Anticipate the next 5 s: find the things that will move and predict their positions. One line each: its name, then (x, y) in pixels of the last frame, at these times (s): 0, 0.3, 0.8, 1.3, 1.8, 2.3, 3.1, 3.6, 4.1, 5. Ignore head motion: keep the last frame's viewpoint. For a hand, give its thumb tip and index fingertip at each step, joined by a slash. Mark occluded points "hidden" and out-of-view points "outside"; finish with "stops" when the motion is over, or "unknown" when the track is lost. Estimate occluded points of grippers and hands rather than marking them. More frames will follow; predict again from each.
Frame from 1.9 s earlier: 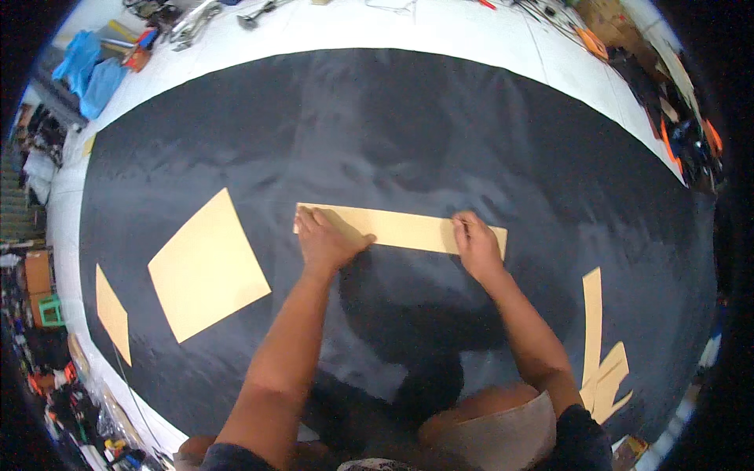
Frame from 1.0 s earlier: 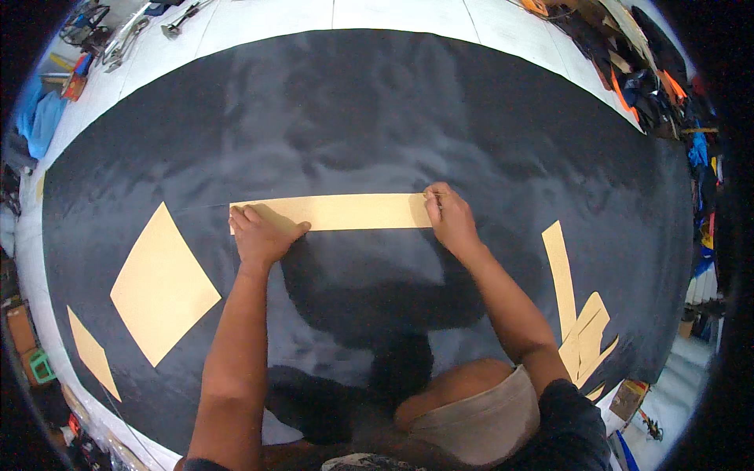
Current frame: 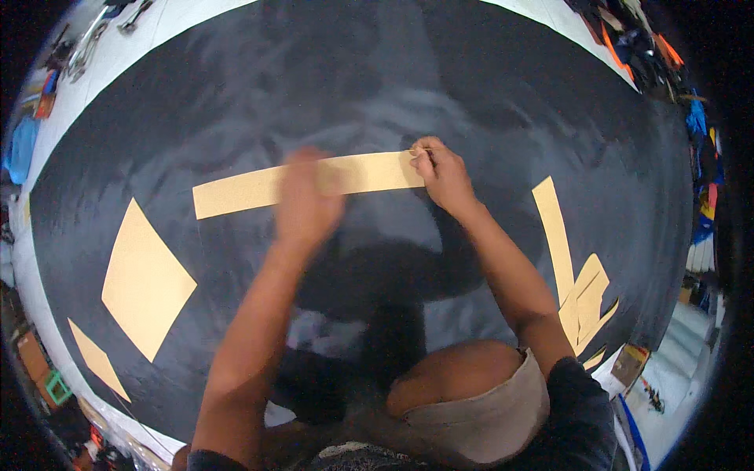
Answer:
long tan cardboard strip: (278, 185) (278, 185) (278, 185) (278, 185) (278, 185) (278, 185) (276, 285) (279, 275) (329, 77) (220, 47)
thin marking pen: (424, 148) (426, 149) (437, 150) (432, 156) (432, 181) (434, 184) (378, 215) (348, 276) (391, 112) (236, 40)
left hand: (336, 177)/(317, 157) (402, 202)/(403, 175) (407, 203)/(412, 170) (405, 204)/(413, 169) (406, 205)/(411, 170) (409, 204)/(412, 170) (343, 281)/(347, 257) (178, 254)/(170, 236) (210, 165)/(191, 162) (235, 165)/(208, 162)
right hand: (420, 151)/(420, 148) (417, 152)/(416, 147) (431, 152)/(431, 148) (431, 159)/(433, 153) (431, 183)/(432, 174) (435, 185)/(434, 178) (355, 238)/(361, 229) (352, 293)/(352, 278) (372, 123)/(375, 99) (224, 53)/(226, 40)

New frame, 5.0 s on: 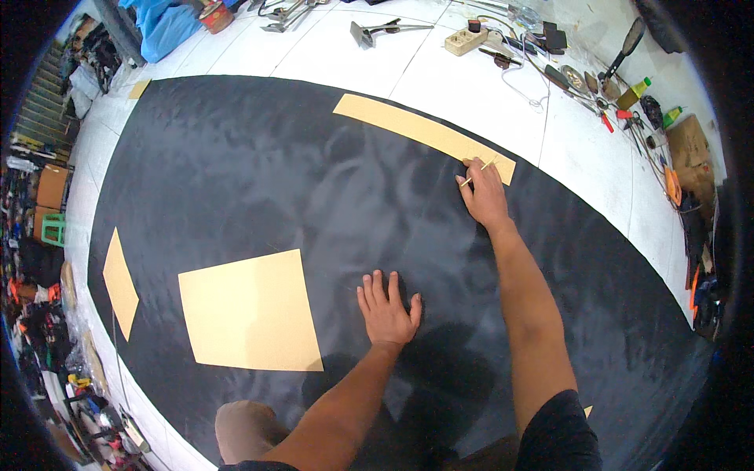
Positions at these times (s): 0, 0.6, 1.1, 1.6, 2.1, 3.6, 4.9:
long tan cardboard strip: (429, 131) (426, 132) (521, 223) (553, 305) (549, 316) stops
large rectangular tan cardboard sheet: (247, 313) (247, 313) (247, 313) (247, 313) (247, 313) (247, 313) (244, 289)
thin marking pen: (476, 174) (521, 249) (548, 309) (542, 398) (615, 378) hidden (618, 300)
left hand: (415, 295)/(391, 273) (410, 295)/(388, 273) (401, 284)/(378, 261) (365, 247)/(354, 230) (275, 256)/(268, 238) (264, 254)/(261, 253) (237, 247)/(230, 239)
right hand: (460, 177)/(466, 164) (457, 179)/(465, 166) (531, 307)/(545, 292) (530, 394)/(547, 387) (592, 379)/(609, 364) (567, 275)/(575, 259) (577, 319)/(584, 306)

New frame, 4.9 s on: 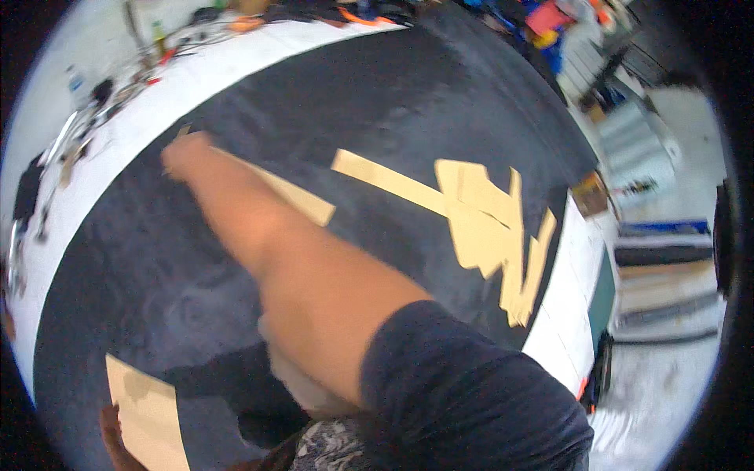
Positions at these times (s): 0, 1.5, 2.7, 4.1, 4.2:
long tan cardboard strip: (273, 184) (273, 184) (276, 179) (291, 169) (291, 169)
large rectangular tan cardboard sheet: (146, 419) (137, 415) (141, 413) (165, 230) (164, 231)
thin marking pen: (183, 133) hidden (313, 191) (271, 177) (270, 179)
left hand: (115, 403)/(114, 407) (97, 379)/(94, 362) (168, 393)/(150, 395) (186, 263)/(163, 255) (185, 265)/(162, 257)
right hand: (175, 176)/(179, 165) (170, 165)/(171, 156) (318, 221)/(306, 201) (248, 200)/(261, 171) (247, 202)/(260, 172)

